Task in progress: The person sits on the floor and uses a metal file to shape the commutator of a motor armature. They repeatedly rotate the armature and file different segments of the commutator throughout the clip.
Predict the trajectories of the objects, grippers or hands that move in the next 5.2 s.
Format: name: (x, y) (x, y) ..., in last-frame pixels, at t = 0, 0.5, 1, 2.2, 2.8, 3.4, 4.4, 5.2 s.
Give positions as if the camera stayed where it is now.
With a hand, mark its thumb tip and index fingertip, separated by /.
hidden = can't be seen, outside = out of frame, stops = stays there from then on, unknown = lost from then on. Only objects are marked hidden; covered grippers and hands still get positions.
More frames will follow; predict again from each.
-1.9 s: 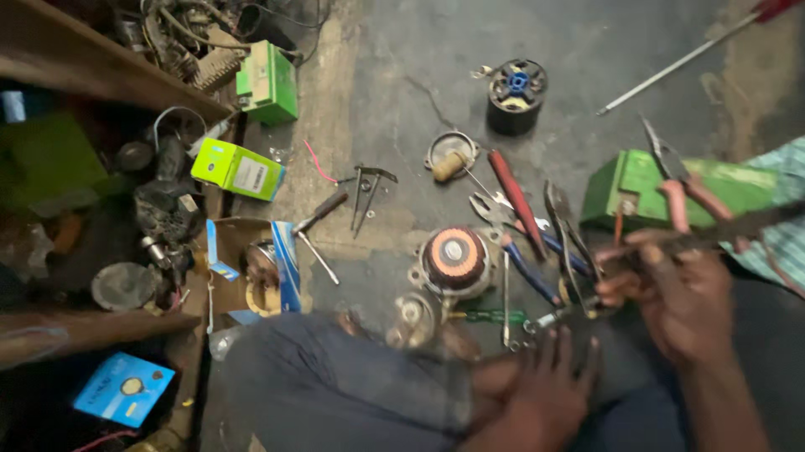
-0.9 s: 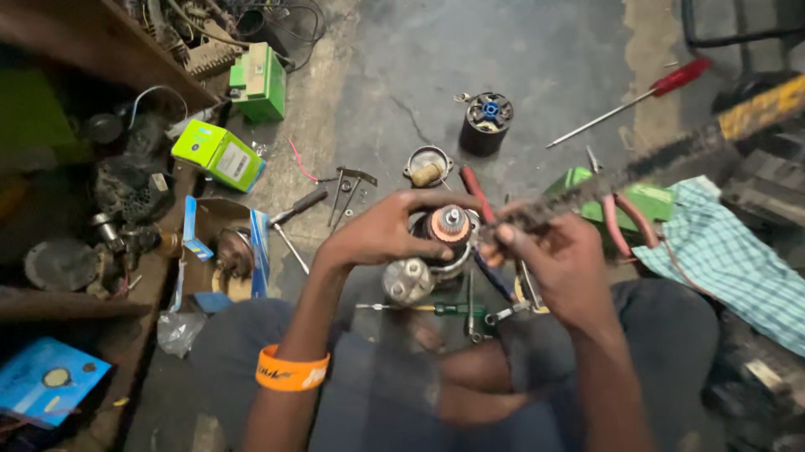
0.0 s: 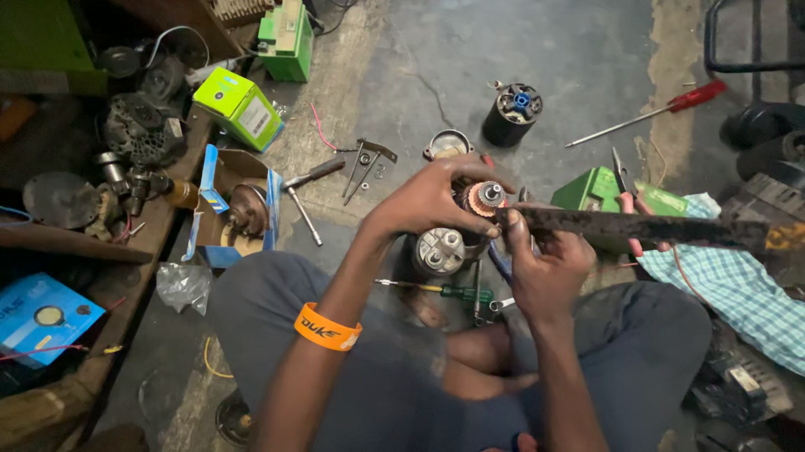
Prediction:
long dark metal file blade with yellow end: (667, 229) (675, 224) (669, 237) (637, 288) (650, 284) (699, 226) (672, 233) (661, 225)
left hand: (490, 240)/(509, 191) (491, 242)/(513, 190) (490, 243)/(512, 189) (484, 236)/(515, 180) (484, 234)/(514, 179) (481, 224)/(503, 174) (472, 222)/(500, 176) (473, 223)/(494, 181)
right hand: (515, 217)/(522, 208) (514, 218)/(519, 207) (531, 214)/(532, 202) (506, 216)/(510, 211) (503, 215)/(503, 211) (545, 204)/(535, 197) (520, 211)/(517, 200) (511, 220)/(509, 214)

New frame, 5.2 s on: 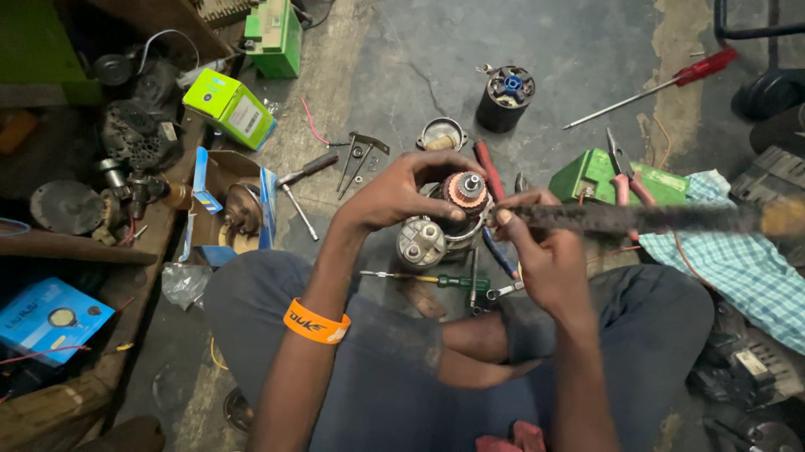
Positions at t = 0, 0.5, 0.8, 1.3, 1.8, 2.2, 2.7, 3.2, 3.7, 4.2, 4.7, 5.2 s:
long dark metal file blade with yellow end: (660, 218) (645, 117) (683, 139) (659, 198) (654, 200) (657, 191) (650, 199) (682, 205) (666, 211) (652, 221) (653, 158) (669, 215)
right hand: (503, 218)/(502, 212) (540, 225)/(538, 211) (532, 214)/(541, 203) (502, 206)/(506, 194) (501, 202)/(506, 194) (503, 204)/(503, 191) (506, 201)/(509, 191) (523, 197)/(520, 188) (502, 207)/(505, 193) (501, 204)/(503, 192) (498, 199)/(501, 189) (539, 188)/(538, 181)

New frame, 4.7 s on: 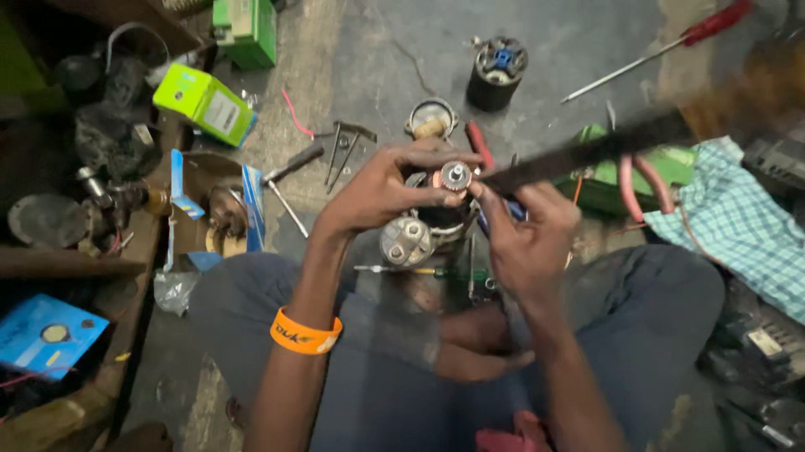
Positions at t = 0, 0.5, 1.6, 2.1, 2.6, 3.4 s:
long dark metal file blade with yellow end: (648, 132) (668, 193) (656, 195) (655, 208) (650, 191) (657, 165)
right hand: (484, 187)/(486, 176) (526, 172)/(525, 164) (487, 193)/(486, 183) (490, 196)/(488, 187) (487, 194)/(486, 185) (482, 185)/(480, 174)

